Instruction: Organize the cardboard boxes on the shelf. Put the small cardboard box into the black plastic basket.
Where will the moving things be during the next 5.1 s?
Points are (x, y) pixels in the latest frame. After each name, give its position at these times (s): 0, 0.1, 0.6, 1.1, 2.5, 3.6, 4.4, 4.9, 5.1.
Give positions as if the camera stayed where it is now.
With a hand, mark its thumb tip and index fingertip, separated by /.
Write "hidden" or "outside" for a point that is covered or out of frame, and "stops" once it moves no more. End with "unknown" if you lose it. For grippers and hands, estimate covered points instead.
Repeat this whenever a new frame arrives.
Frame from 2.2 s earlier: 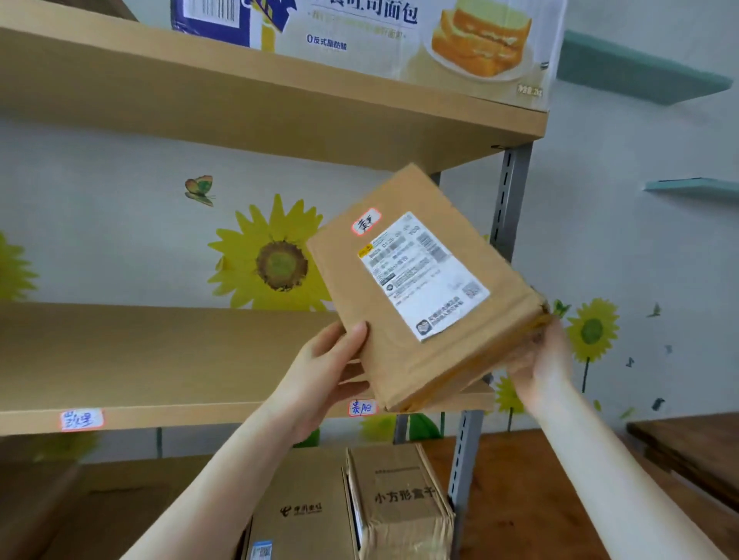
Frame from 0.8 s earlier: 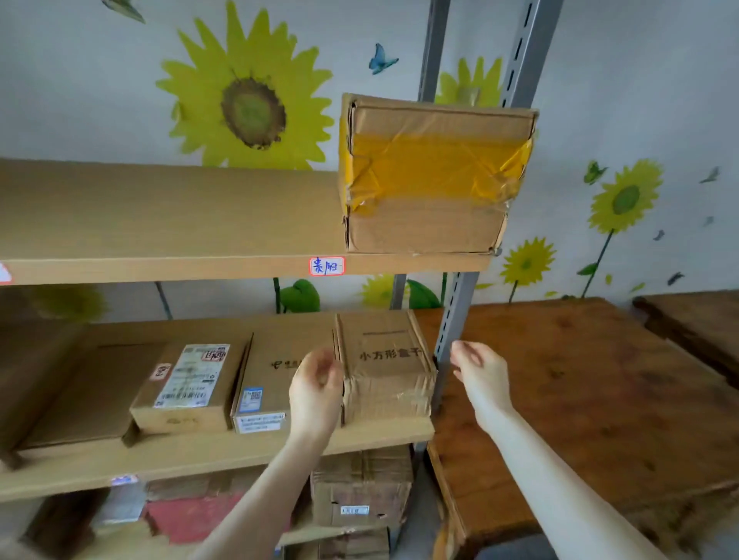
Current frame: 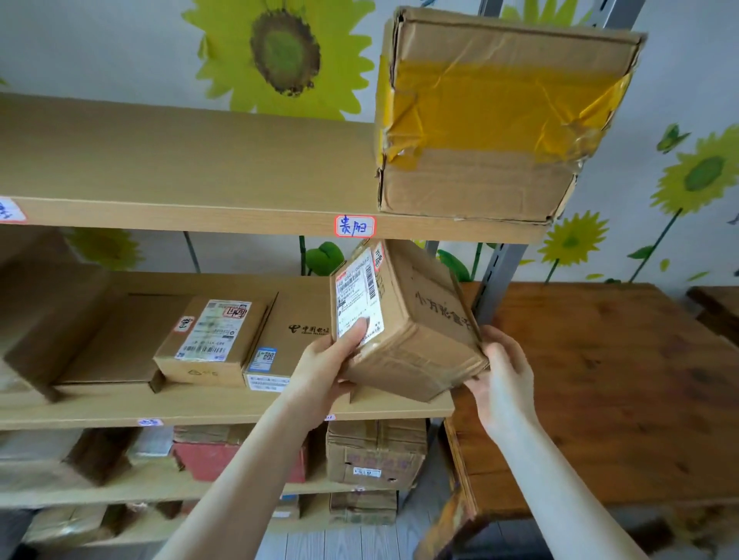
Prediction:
cardboard box with printed Chinese characters: (404, 321) (392, 317) (395, 326) (427, 335) (418, 334) stops
square cardboard box with telecom logo: (289, 341) (289, 341) (289, 341) (289, 341) (285, 324) (302, 334) outside outside outside
left hand: (368, 322)/(365, 338) (357, 324)/(358, 325) (369, 342)/(360, 326) (409, 333)/(394, 320) (217, 327)/(248, 327) (242, 367)/(228, 344) outside outside outside
right hand: (480, 344)/(477, 331) (458, 339)/(449, 338) (428, 337)/(415, 332) (453, 335)/(452, 341) (341, 380)/(338, 352) (345, 369)/(352, 340) outside outside outside

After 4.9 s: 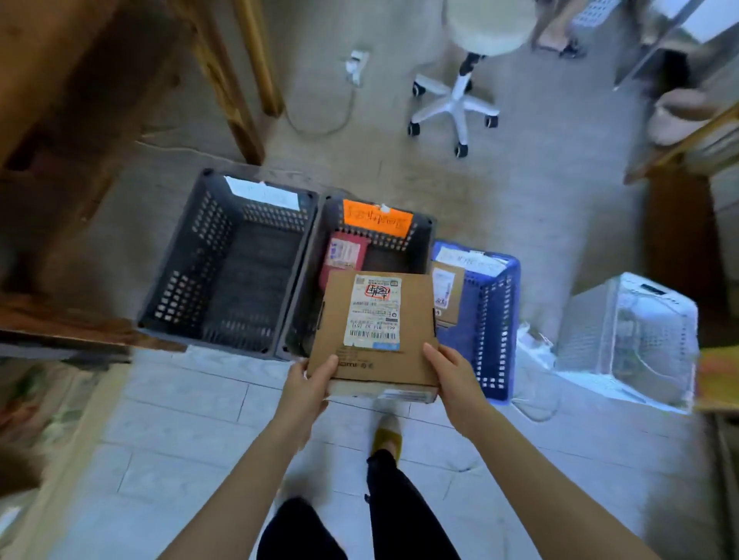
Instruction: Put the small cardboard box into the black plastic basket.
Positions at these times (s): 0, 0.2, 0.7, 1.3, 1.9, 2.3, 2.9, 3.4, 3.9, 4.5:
square cardboard box with telecom logo: (375, 333) (366, 324) (338, 322) (332, 327) stops
small cardboard box with taped label: hidden hidden hidden hidden hidden hidden hidden hidden outside (393, 388)
left hand: (335, 356)/(326, 354) (337, 328)/(334, 337) (320, 335)/(317, 338) (303, 313)/(308, 322) outside unknown
right hand: (421, 345)/(420, 345) (399, 321)/(400, 328) (352, 335)/(353, 331) (336, 299)/(335, 299) outside unknown

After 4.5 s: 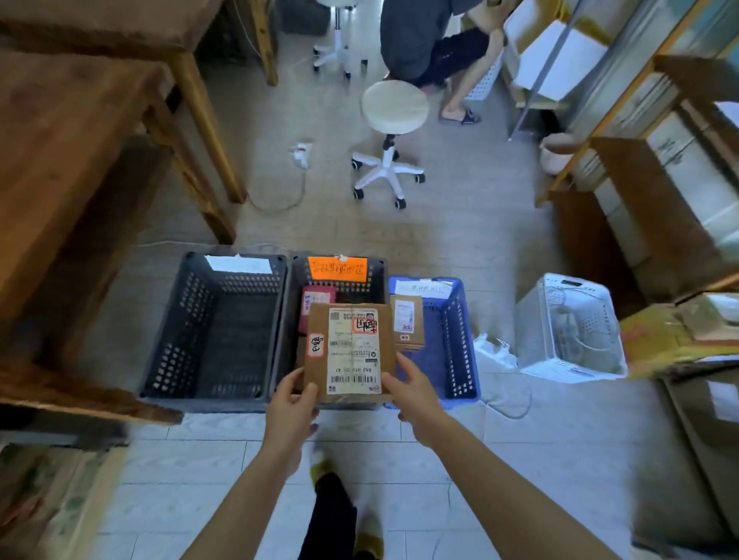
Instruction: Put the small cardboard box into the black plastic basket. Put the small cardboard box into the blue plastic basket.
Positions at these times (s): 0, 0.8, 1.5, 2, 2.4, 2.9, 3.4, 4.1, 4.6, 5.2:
small cardboard box with taped label: (350, 352) (354, 315) (353, 306) stops
left hand: (314, 380)/(310, 366) (340, 326)/(336, 325) (335, 320)/(334, 320) (207, 324)/(210, 331) outside unknown
right hand: (377, 370)/(383, 348) (365, 323)/(373, 320) (360, 328)/(362, 326) (235, 316)/(234, 312) outside unknown

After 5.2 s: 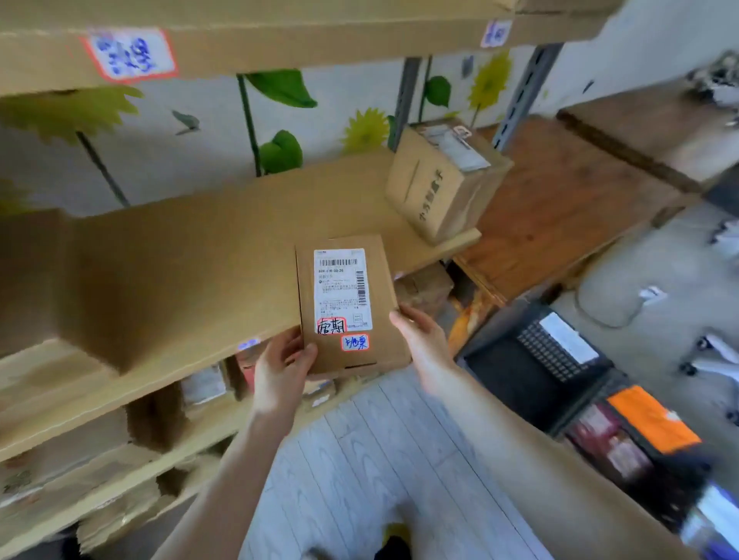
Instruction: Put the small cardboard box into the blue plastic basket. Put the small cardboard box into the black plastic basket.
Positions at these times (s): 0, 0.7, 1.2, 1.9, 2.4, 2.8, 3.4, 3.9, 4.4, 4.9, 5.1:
flat cardboard box with blue-lettered sticker: (350, 305) (708, 459) outside (728, 557) (698, 537) stops
thick cardboard box with round logo: (52, 306) (52, 306) (52, 306) (52, 306) (52, 306) (52, 306) (52, 306) (52, 306) (52, 306) (63, 297) (132, 277)
left hand: (313, 347)/(309, 328) (667, 461)/(659, 448) outside outside (699, 543)/(694, 551) outside (715, 408)/(725, 434) (319, 413)/(319, 412) outside outside (3, 350)/(30, 366)
right hand: (389, 312)/(389, 310) outside outside outside outside outside outside (424, 353)/(421, 362) (134, 292)/(150, 292) (122, 300)/(146, 272) (188, 314)/(189, 295)

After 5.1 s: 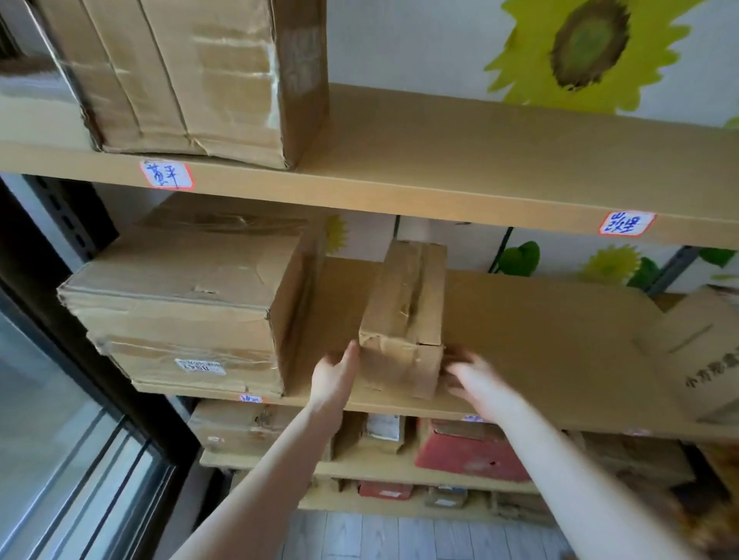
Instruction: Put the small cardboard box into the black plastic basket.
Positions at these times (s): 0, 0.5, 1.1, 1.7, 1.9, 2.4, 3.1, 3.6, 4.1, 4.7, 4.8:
thick cardboard box with round logo: (404, 318) (431, 323) (473, 337) outside outside hidden outside outside outside outside outside
left hand: (354, 339)/(346, 353) (405, 341)/(391, 348) (446, 350)/(429, 345) outside outside unknown
right hand: (444, 368)/(443, 352) (483, 358)/(467, 352) (520, 391)/(506, 366) outside outside unknown

